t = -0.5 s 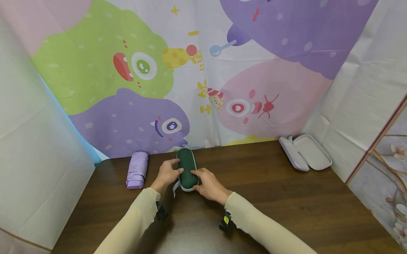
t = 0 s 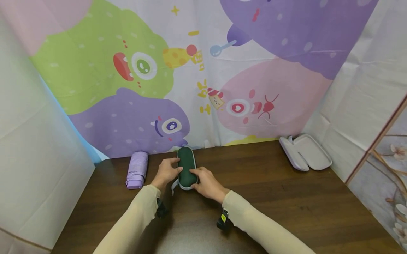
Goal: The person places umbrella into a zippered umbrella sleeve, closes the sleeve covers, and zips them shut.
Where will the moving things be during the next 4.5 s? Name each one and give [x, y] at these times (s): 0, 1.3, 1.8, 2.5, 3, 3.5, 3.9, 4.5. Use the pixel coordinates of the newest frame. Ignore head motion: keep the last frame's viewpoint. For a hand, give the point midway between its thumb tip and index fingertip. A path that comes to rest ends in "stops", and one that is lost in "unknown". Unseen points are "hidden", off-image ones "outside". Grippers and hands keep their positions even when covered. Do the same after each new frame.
left hand: [180, 161] [179, 159] [179, 158] [179, 157] [183, 158] [194, 164] [209, 172] [228, 183]
right hand: [189, 175] [187, 172] [187, 171] [187, 170] [197, 169] [212, 169] [227, 163] [259, 148]

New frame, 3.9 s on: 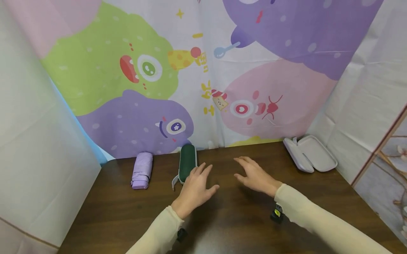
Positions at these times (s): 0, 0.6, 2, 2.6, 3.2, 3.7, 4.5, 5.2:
light gray zippered case: [310, 154] [310, 154] [307, 153] [301, 154] [288, 160] [273, 166] [261, 173] [254, 178]
left hand: [212, 173] [232, 184] [244, 188] [241, 189] [240, 189] [236, 184] [239, 174] [234, 180]
right hand: [231, 164] [263, 149] [312, 157] [313, 162] [301, 167] [286, 169] [274, 174] [268, 178]

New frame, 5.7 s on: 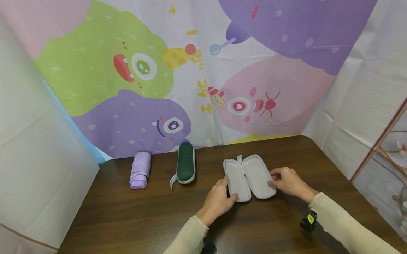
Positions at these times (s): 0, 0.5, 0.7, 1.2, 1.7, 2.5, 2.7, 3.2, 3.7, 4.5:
light gray zippered case: [249, 179] [246, 181] [245, 183] [243, 186] [243, 188] [238, 193] [236, 195] [231, 199] [226, 203] [221, 207]
left hand: [228, 181] [224, 183] [222, 183] [218, 177] [217, 180] [212, 185] [210, 187] [205, 190] [199, 195] [195, 197]
right hand: [264, 177] [260, 180] [259, 181] [257, 184] [253, 173] [250, 178] [249, 180] [244, 183] [240, 188] [235, 191]

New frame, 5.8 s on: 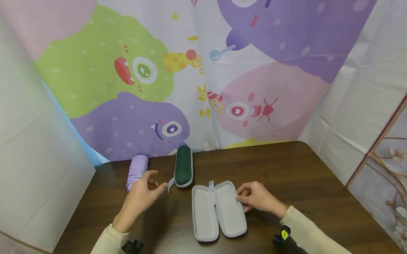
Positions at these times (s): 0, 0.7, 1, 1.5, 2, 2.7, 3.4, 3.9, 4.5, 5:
left hand: [162, 175] [149, 170] [145, 169] [142, 167] [140, 168] [136, 169] [135, 168] [134, 172] [135, 175] [140, 177]

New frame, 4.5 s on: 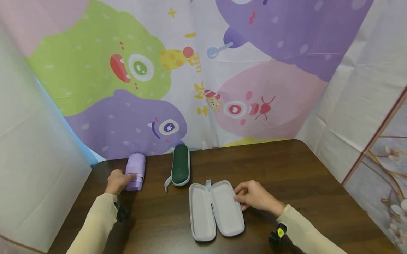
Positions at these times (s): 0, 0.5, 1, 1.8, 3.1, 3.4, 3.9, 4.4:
folded lavender umbrella: [135, 172] [136, 173] [136, 174] [136, 175] [137, 180] [136, 183] [138, 184] [143, 184]
left hand: [132, 174] [137, 176] [135, 175] [133, 174] [137, 179] [136, 181] [137, 181] [142, 182]

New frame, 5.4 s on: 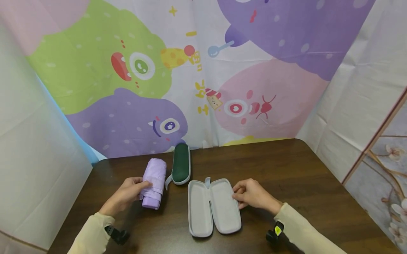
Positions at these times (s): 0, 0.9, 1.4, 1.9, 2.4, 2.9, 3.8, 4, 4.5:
folded lavender umbrella: [153, 183] [164, 184] [175, 187] [187, 196] [193, 203] [195, 207] stops
left hand: [153, 181] [162, 181] [172, 184] [183, 191] [188, 199] [191, 202] [191, 202] [189, 203] [188, 203]

